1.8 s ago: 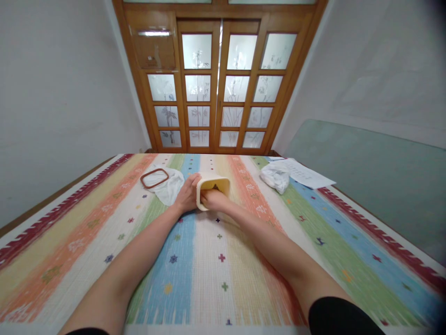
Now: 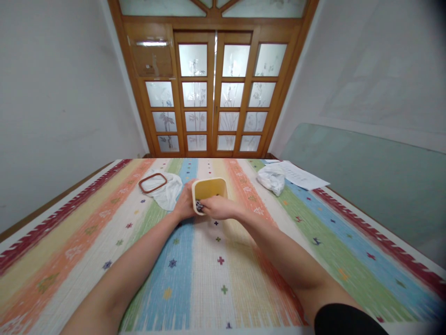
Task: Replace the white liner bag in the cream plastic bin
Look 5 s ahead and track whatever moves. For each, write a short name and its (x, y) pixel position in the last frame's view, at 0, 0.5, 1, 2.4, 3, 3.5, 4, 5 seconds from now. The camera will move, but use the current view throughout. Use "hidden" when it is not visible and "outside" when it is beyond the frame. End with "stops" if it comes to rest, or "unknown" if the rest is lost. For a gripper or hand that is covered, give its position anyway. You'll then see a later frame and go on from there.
grey patterned cloth: (200, 206) (203, 201) (204, 206) hidden (205, 201) (202, 208) (212, 194) (213, 194)

